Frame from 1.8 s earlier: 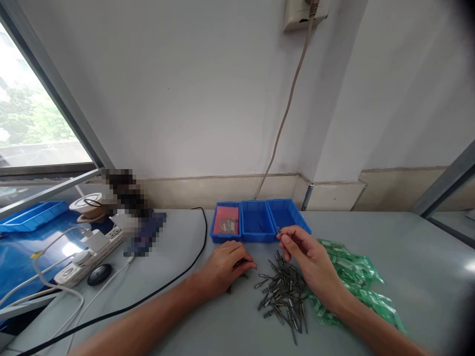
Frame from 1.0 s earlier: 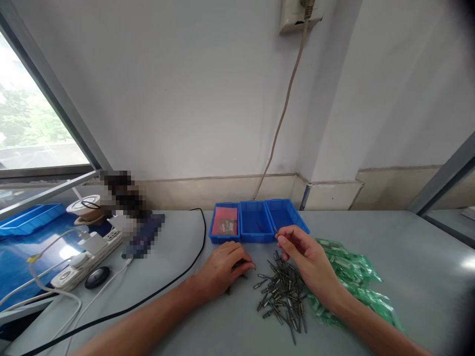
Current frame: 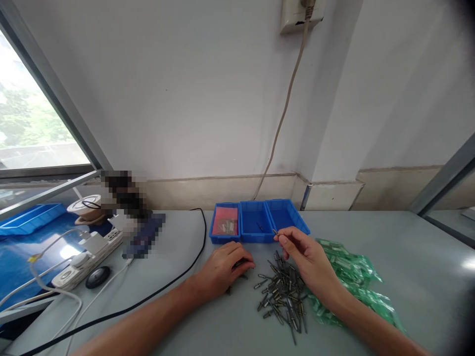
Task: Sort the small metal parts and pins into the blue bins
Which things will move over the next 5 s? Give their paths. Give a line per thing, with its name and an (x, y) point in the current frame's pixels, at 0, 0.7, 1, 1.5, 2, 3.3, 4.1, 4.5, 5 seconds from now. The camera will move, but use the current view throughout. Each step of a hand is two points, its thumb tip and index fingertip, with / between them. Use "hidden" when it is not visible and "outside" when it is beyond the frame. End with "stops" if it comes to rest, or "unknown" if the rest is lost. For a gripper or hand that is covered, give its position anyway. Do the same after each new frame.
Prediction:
thin metal pin: hidden (252, 263) (253, 264) (254, 264) (252, 258) (253, 256) stops
left hand: (253, 265)/(251, 264) (252, 262)/(253, 258) (251, 263)/(253, 257) (251, 263)/(251, 261) (251, 264)/(246, 263) (248, 258)/(254, 253) (247, 255)/(253, 250) (247, 255)/(252, 251) (245, 255)/(249, 256)

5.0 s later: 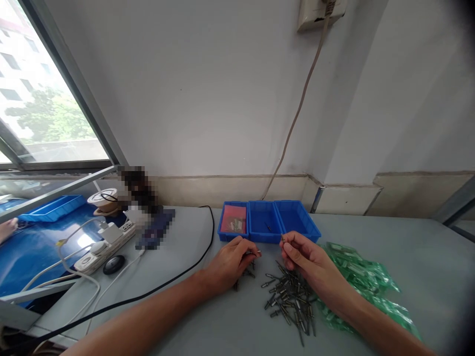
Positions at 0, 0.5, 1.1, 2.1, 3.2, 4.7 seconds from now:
thin metal pin: (283, 240) (281, 241) (282, 238) (267, 264) (274, 245) (284, 238)
thin metal pin: (258, 253) (257, 253) (258, 254) (261, 263) (262, 251) (258, 255)
left hand: (253, 254)/(257, 255) (257, 257)/(256, 254) (258, 257)/(258, 253) (260, 264)/(260, 263) (255, 257)/(265, 250) (256, 255)/(258, 254)
right hand: (285, 241)/(281, 247) (283, 244)/(285, 249) (284, 238)/(280, 242) (269, 263)/(269, 270) (281, 246)/(294, 261) (286, 238)/(280, 242)

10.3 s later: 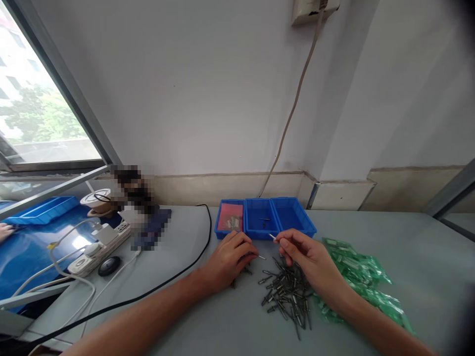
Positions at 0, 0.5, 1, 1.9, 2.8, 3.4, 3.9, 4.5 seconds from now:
left hand: (255, 254)/(257, 255) (254, 255)/(258, 255) (258, 260)/(257, 260) (259, 259)/(257, 258) (258, 264)/(255, 260) (258, 267)/(252, 264) stops
right hand: (280, 237)/(276, 243) (282, 234)/(275, 236) (282, 231)/(289, 251) (273, 241)/(271, 242) (285, 233)/(291, 246) (286, 231)/(282, 236) (284, 233)/(280, 236) (282, 234)/(277, 241)

